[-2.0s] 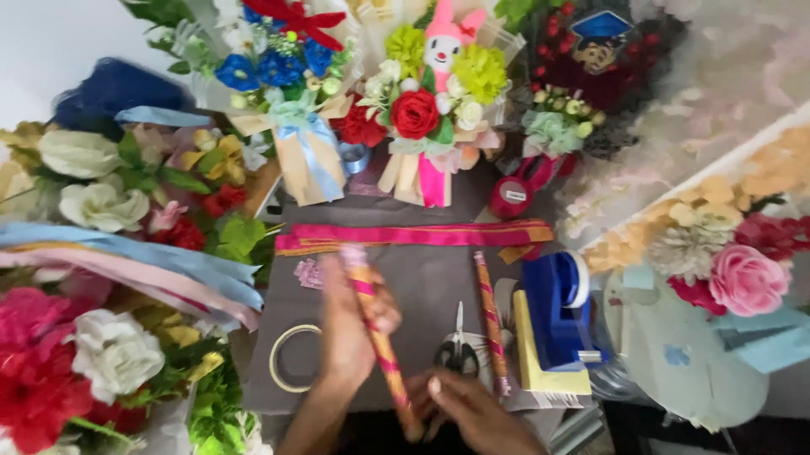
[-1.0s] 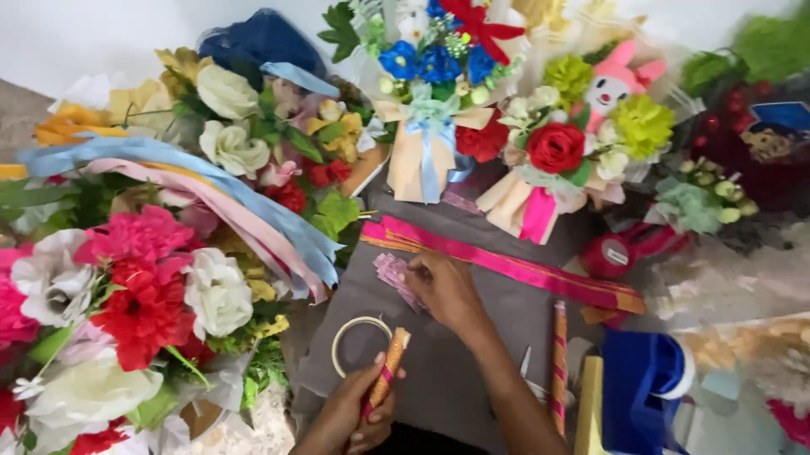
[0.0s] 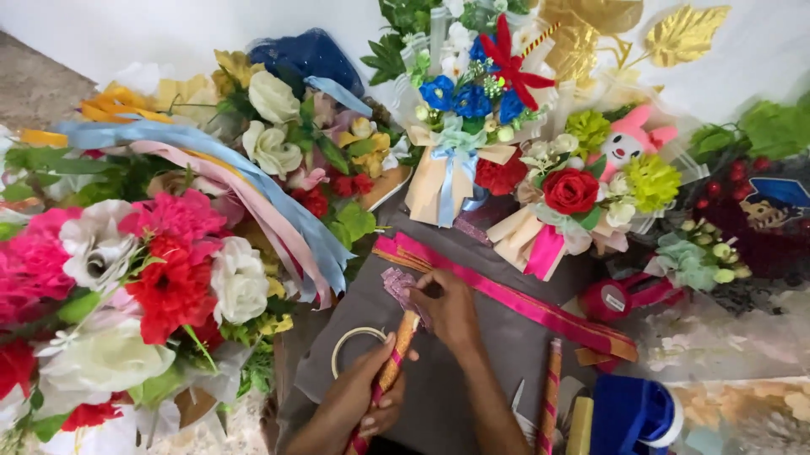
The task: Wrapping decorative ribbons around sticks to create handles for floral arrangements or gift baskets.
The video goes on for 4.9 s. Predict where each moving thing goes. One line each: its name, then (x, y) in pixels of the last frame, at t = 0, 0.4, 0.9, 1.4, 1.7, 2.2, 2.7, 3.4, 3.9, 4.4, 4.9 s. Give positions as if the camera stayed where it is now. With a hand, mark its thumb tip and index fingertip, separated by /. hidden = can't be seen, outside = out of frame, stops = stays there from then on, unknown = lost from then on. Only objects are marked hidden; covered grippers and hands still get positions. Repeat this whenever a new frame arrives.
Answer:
gold and pink ribbon-wrapped stick: (378, 394) (394, 404) (455, 410) (475, 428) (472, 431) (469, 438) (527, 399) (545, 402) (542, 404) (545, 410) (476, 425)
short pink glitter ribbon strip: (411, 298) (460, 318) (544, 392) (559, 403) (555, 401) (543, 402) (548, 415) (559, 414) (552, 414) (557, 419) (571, 438)
left hand: (390, 334)/(419, 360) (417, 329)/(445, 366) (492, 326)/(512, 377) (534, 359)/(540, 414) (540, 360)/(542, 417) (558, 410)/(551, 418) (542, 410)/(515, 426) (553, 410)/(519, 430) (549, 410)/(518, 434) (557, 417)/(522, 441) (580, 439)/outside
right hand: (407, 288)/(419, 296) (465, 313)/(458, 313) (551, 382)/(537, 377) (559, 385)/(553, 391) (558, 385)/(557, 385) (553, 395)/(545, 371) outside/(586, 432) outside outside outside outside

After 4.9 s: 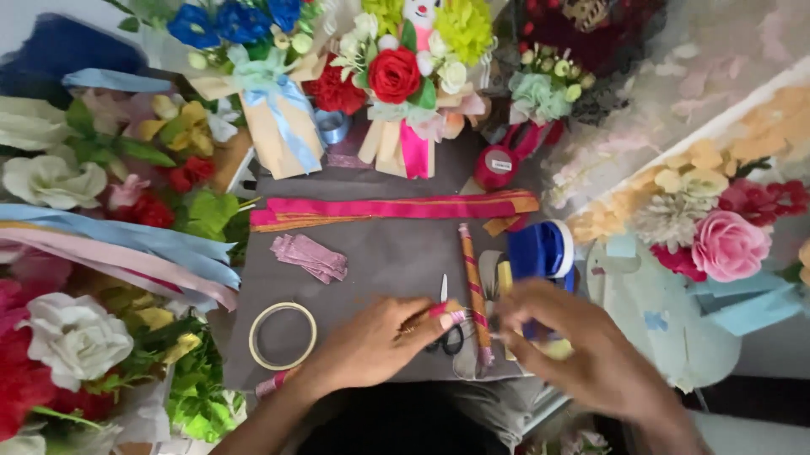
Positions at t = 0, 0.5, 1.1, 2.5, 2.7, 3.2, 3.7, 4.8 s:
gold and pink ribbon-wrapped stick: (363, 350) (349, 348) (356, 349) (368, 357) (368, 358) (375, 351) (379, 355) (382, 351)
short pink glitter ribbon strip: (453, 317) (445, 317) (454, 314) (412, 274) (413, 275) (416, 274) (421, 265) (428, 268)
left hand: (456, 316)/(435, 348) (443, 320)/(401, 342) (445, 325)/(412, 343) (394, 260)/(402, 305) (396, 263)/(403, 312) (401, 265)/(403, 321) (408, 270)/(407, 315) (410, 269)/(419, 315)
right hand: (508, 343)/(498, 334) (445, 321)/(460, 329) (445, 315)/(449, 310) (422, 279)/(427, 296) (420, 278)/(427, 295) (423, 281)/(410, 268) (418, 278)/(410, 273) (421, 278)/(412, 265)

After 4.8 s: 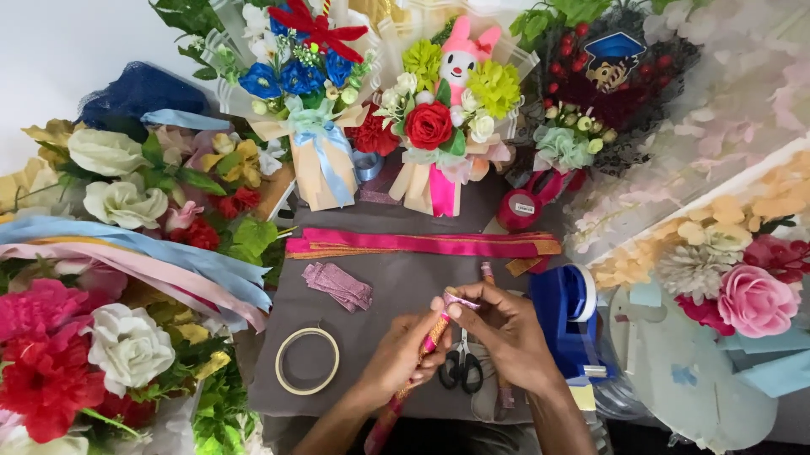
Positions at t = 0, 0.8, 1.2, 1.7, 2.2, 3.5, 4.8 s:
gold and pink ribbon-wrapped stick: (409, 379) (405, 375) (405, 379) (406, 381) (407, 379) (410, 395) (442, 403)
short pink glitter ribbon strip: (457, 301) (441, 300) (442, 306) (445, 295) (442, 300) (448, 326) (483, 336)
left hand: (439, 301)/(446, 346) (424, 292)/(421, 343) (427, 300)/(421, 348) (435, 299)/(432, 343) (427, 296)/(427, 342) (446, 337)/(444, 363) (481, 345)/(472, 379)
right hand: (450, 310)/(442, 297) (450, 303)/(451, 315) (449, 313)/(435, 293) (444, 305)/(437, 296) (448, 304)/(448, 314) (500, 398)/(500, 407) (525, 394)/(532, 397)

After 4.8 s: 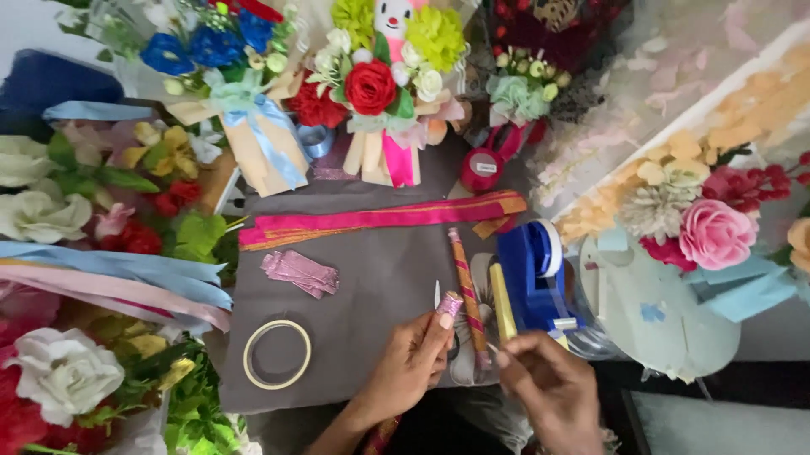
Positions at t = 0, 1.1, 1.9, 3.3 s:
gold and pink ribbon-wrapped stick: (414, 379) (400, 382) (397, 362) (455, 291)
short pink glitter ribbon strip: (449, 306) (437, 306) (401, 267) (442, 231)
black-handled scissors: (440, 329) (440, 329) (440, 329) (409, 332)
left hand: (448, 316)/(442, 350) (436, 315)/(428, 352) (400, 276)/(416, 305) (424, 363)/(414, 325)
right hand: (497, 357)/(504, 359) (445, 312)/(430, 304) (415, 347)/(420, 347) (449, 331)/(471, 314)

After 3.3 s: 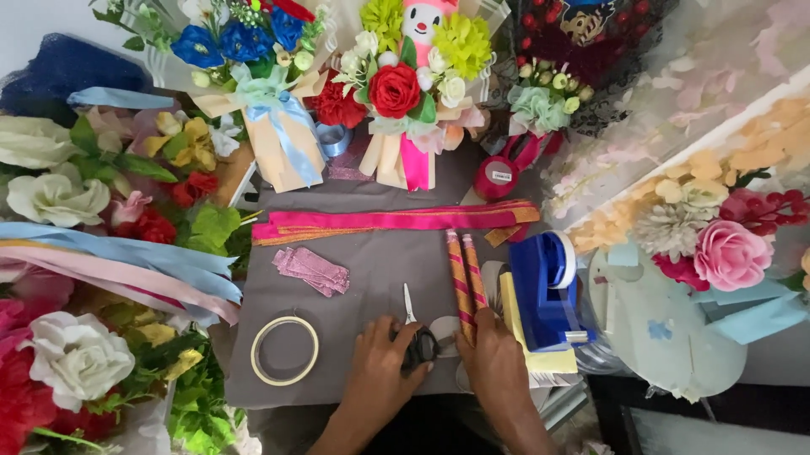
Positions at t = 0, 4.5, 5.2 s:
gold and pink ribbon-wrapped stick: (462, 297) (468, 352) (468, 352)
black-handled scissors: (414, 335) (420, 354) (420, 354)
long hot pink satin ribbon: (395, 219) (395, 219) (427, 242)
left hand: (427, 367)/(420, 328) (281, 361)/(311, 389) (297, 364)/(324, 404)
right hand: (454, 336)/(477, 321) (317, 305)/(328, 315) (282, 244)/(285, 240)

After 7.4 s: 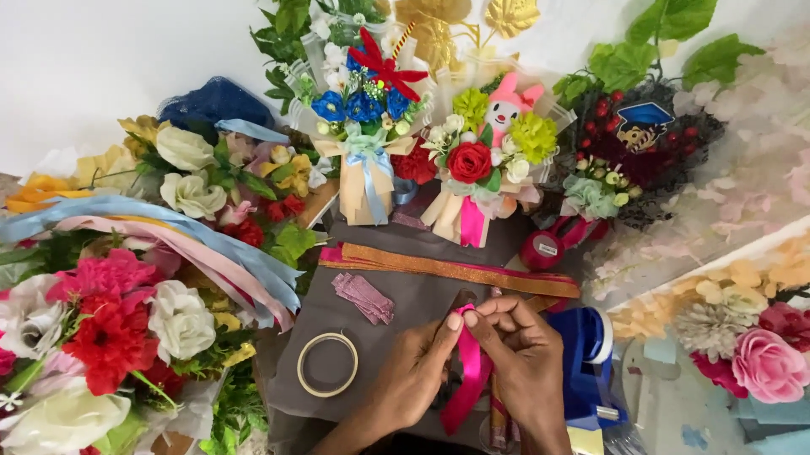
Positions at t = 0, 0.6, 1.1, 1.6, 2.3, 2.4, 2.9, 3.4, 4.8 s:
bare dark brown stick: (443, 341) (448, 340) (434, 336) (442, 326) (456, 339) (457, 342) (465, 348) (472, 360) (469, 376)
long hot pink satin ribbon: (471, 373) (473, 378) (460, 386) (473, 402) (474, 402) (474, 404) (475, 399) (470, 403) (479, 420)
left hand: (458, 317)/(450, 362) (463, 321)/(457, 361) (447, 319)/(426, 361) (448, 327)/(418, 368) (464, 340)/(436, 378) (465, 341)/(435, 380) (473, 348)/(447, 386) (486, 355)/(453, 393) (497, 373)/(464, 402)
right hand: (470, 315)/(473, 316) (473, 317)/(476, 321) (483, 365)/(489, 361) outside (589, 453)/outside (585, 454)/outside outside (548, 406)/(543, 384) (498, 371)/(523, 362)

